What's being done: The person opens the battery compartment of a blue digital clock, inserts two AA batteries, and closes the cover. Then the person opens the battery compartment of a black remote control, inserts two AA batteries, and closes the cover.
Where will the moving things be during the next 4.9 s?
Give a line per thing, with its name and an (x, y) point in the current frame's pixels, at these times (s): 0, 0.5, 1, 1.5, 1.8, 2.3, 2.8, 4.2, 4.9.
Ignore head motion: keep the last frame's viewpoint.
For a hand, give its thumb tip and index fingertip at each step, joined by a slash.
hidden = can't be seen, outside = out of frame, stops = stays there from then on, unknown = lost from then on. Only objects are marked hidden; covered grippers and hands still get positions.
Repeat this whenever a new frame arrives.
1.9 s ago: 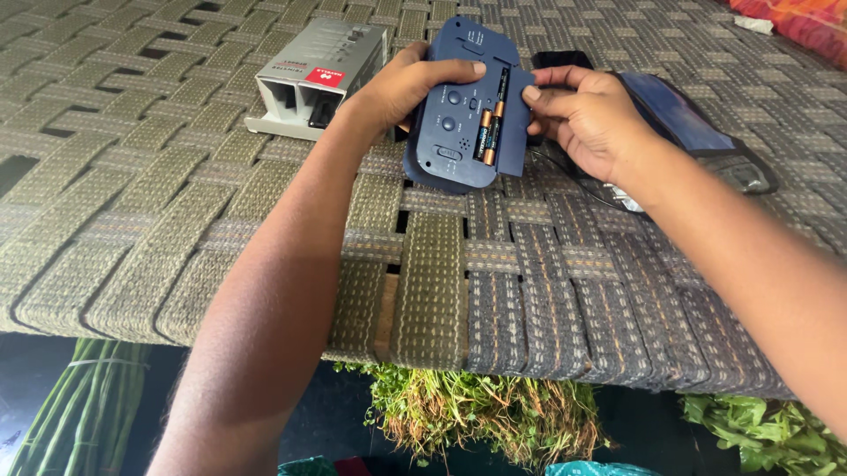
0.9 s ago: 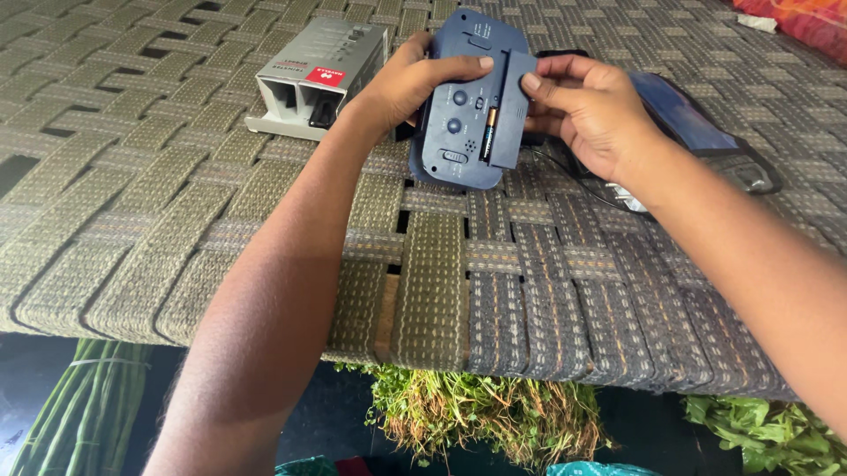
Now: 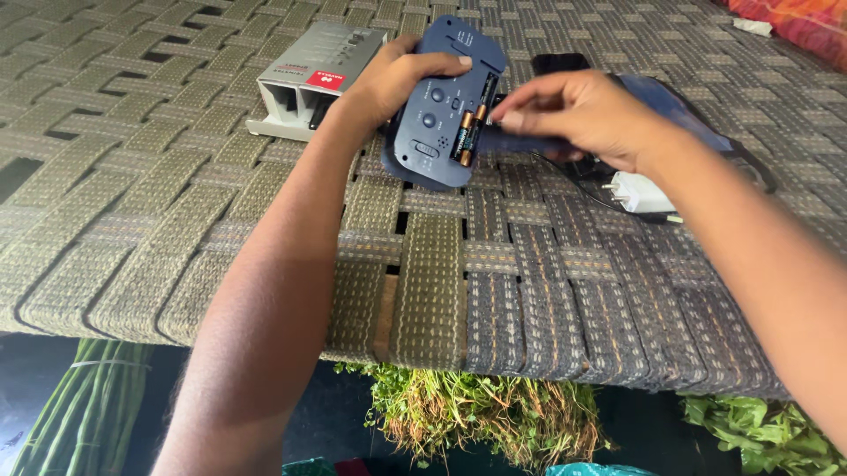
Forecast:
blue digital clock: (443, 106) (445, 106) (459, 99) (464, 98) (466, 98) (455, 95) (469, 98) (488, 94) (517, 68)
blue clock battery cover: (519, 138) (506, 127) (501, 116) (497, 114) (500, 114) (510, 113) (505, 113) (518, 109) (530, 61)
left hand: (458, 64)/(437, 49) (462, 71)/(434, 46) (475, 64)/(446, 28) (477, 57)/(455, 35) (478, 57)/(459, 42) (467, 53)/(443, 41) (480, 58)/(454, 40) (532, 56)/(476, 6) outside/(470, 6)
right hand: (512, 127)/(500, 120) (537, 114)/(529, 77) (528, 88)/(535, 64) (521, 87)/(532, 77) (526, 86)/(533, 66) (537, 83)/(539, 65) (529, 83)/(528, 72) (541, 83)/(518, 81) (514, 94)/(545, 25)

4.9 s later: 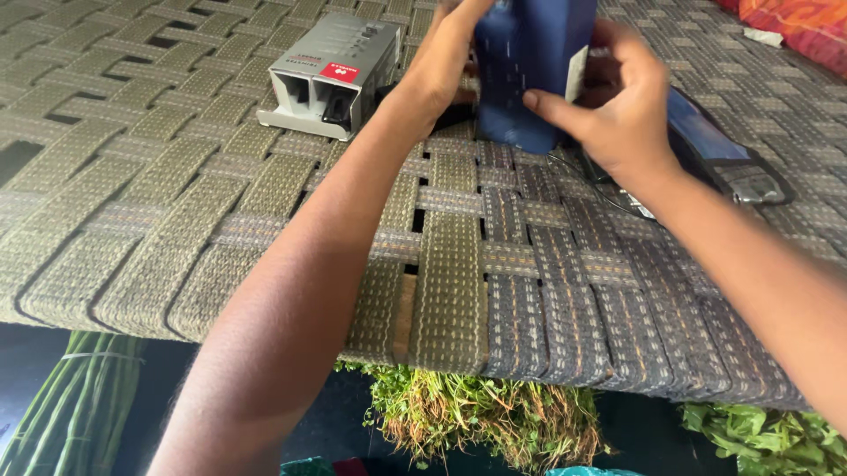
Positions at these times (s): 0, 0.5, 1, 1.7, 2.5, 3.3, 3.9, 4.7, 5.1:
blue digital clock: (532, 73) (576, 49) (557, 129) (519, 154) (519, 145) (470, 137) (406, 124) (398, 121) (535, 50)
left hand: outside/(484, 9) (487, 47)/(489, 5) (475, 130)/(509, 73) (451, 170)/(481, 113) (449, 159)/(459, 121) (453, 136)/(431, 96) (364, 123)/(363, 84) (369, 68)/(348, 83) (464, 36)/(451, 22)
right hand: (531, 98)/(565, 31) (538, 83)/outside (547, 150)/(534, 85) (541, 166)/(526, 120) (551, 167)/(535, 112) (499, 201)/(505, 79) (586, 111)/(587, 69) (569, 113)/(573, 94) (536, 95)/(549, 55)

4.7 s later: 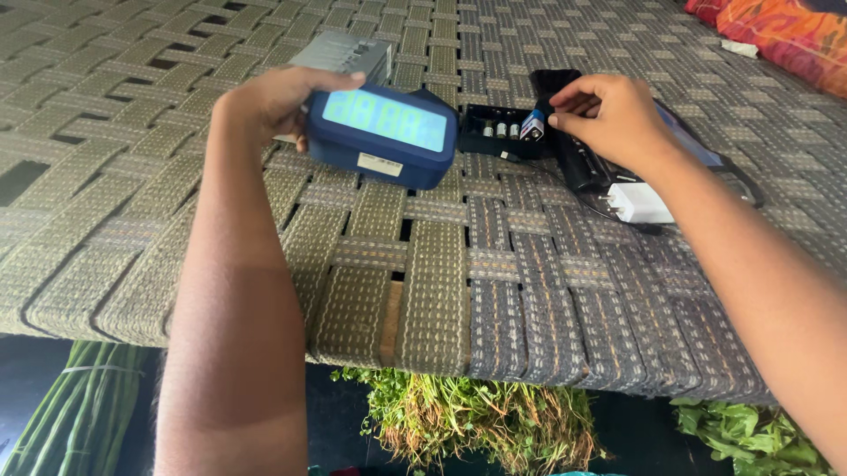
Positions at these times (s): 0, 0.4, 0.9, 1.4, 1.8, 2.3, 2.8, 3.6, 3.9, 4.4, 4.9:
blue digital clock: (383, 134) (484, 80) (488, 59) (489, 75) (496, 72) stops
black Samsung remote: (574, 153) (574, 153) (574, 153) (574, 153) (574, 153) (571, 119) (529, 109) (520, 117) (516, 118) (496, 116) (473, 113)
Samsung remote's black battery cover: hidden hidden hidden hidden hidden hidden hidden (548, 84) (517, 99) (501, 107) (485, 96)
left hand: (358, 83)/(340, 97) (447, 52)/(436, 39) (469, 67)/(414, 37) (464, 153)/(426, 97) (452, 150)/(418, 103) (477, 109)/(471, 111) (504, 82)/(484, 89) (512, 114)/(483, 84) (506, 94)/(481, 80) (472, 53)/(459, 52) (432, 38)/(433, 36)
right hand: (553, 122)/(555, 104) (518, 106)/(530, 68) (514, 82)/(550, 34) (528, 96)/(545, 41) (552, 57)/(566, 46) (557, 155)/(592, 137) (526, 125)/(507, 117) (541, 104)/(539, 74) (515, 121)/(517, 78) (506, 133)/(514, 96) (525, 124)/(527, 111)

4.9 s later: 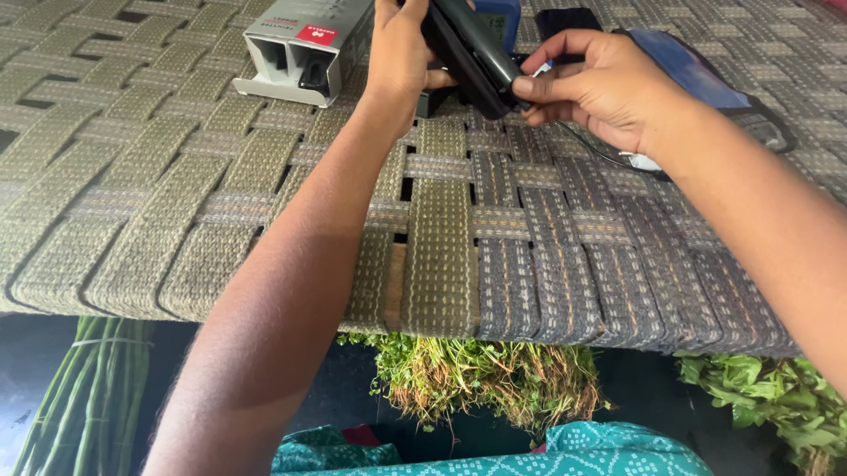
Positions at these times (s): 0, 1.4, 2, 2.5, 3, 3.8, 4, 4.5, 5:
black Samsung remote: (463, 53) (484, 37) (469, 38) (486, 35) (491, 40) (494, 47) (533, 44) (543, 45) hidden
Samsung remote's black battery cover: (483, 50) (484, 57) (468, 59) (480, 59) (486, 54) hidden hidden hidden hidden
left hand: outside (466, 3)/outside outside outside outside (454, 28)/(469, 15) (486, 59)/(495, 17) (492, 90)/outside (482, 14)/(478, 2)
right hand: (527, 81)/(530, 66) (494, 107)/(518, 57) (494, 116)/(508, 88) (495, 119)/(491, 68) (513, 91)/(494, 67) (491, 63)/(502, 38) (528, 36)/(513, 32) (513, 59)/(507, 28) (561, 13)/(548, 11)

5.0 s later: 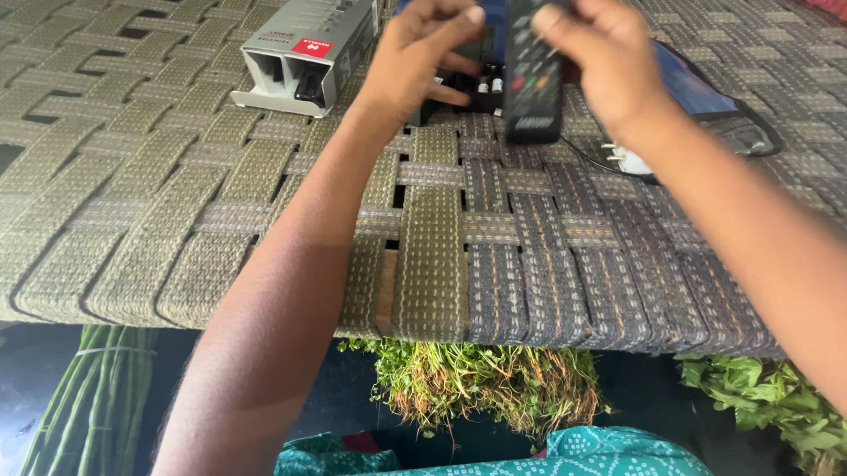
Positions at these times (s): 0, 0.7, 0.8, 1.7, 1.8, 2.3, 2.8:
black Samsung remote: (535, 59) (563, 98) (567, 100) (558, 118) stops
black-edged plastic remote sleeve: (699, 97) (699, 97) (699, 97) (681, 48) (686, 42) (556, 64) (400, 60)
black remote with blue buttons: hidden hidden hidden hidden hidden (507, 47) (380, 47)
left hand: (473, 25)/(470, 13) (462, 64)/(457, 53) (467, 74)/(461, 63) (531, 135)/(527, 99) (530, 108)/(519, 84) outside/(446, 4) outside
right hand: (550, 22)/(538, 20) (569, 83)/(580, 90) (569, 82)/(575, 85) (672, 50)/(713, 32) (657, 24)/(676, 15) (543, 41)/(524, 34) (478, 118)/(473, 103)

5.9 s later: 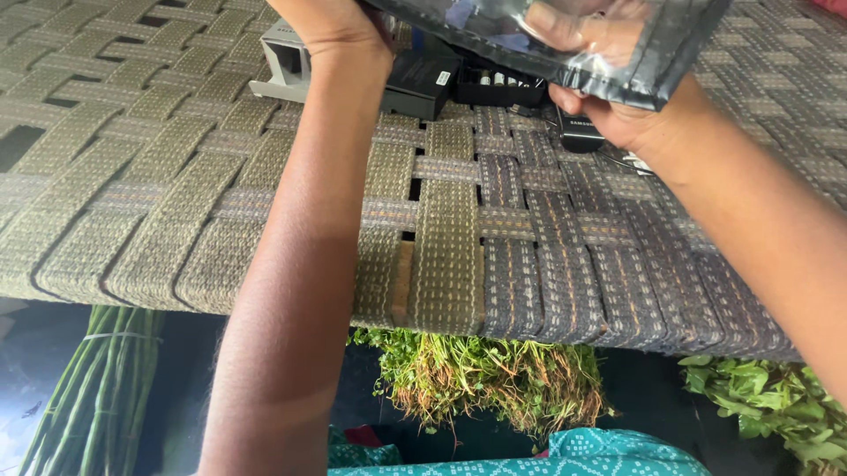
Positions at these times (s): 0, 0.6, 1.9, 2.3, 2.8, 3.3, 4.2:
black-edged plastic remote sleeve: (543, 37) (316, 14) (346, 174) stops
black remote with blue buttons: (483, 24) (524, 86) (556, 21) (451, 72) (484, 67) (449, 60) (444, 80)
rounded black remote battery cover: hidden hidden hidden (474, 121) (515, 122) (475, 107) (505, 174)
right hand: (545, 18)/(553, 20) (605, 44)/(584, 31) (555, 86)/(565, 41) (507, 68)/(510, 59) (503, 78)/(480, 86) (463, 152)/(487, 87) (493, 139)/(484, 96)

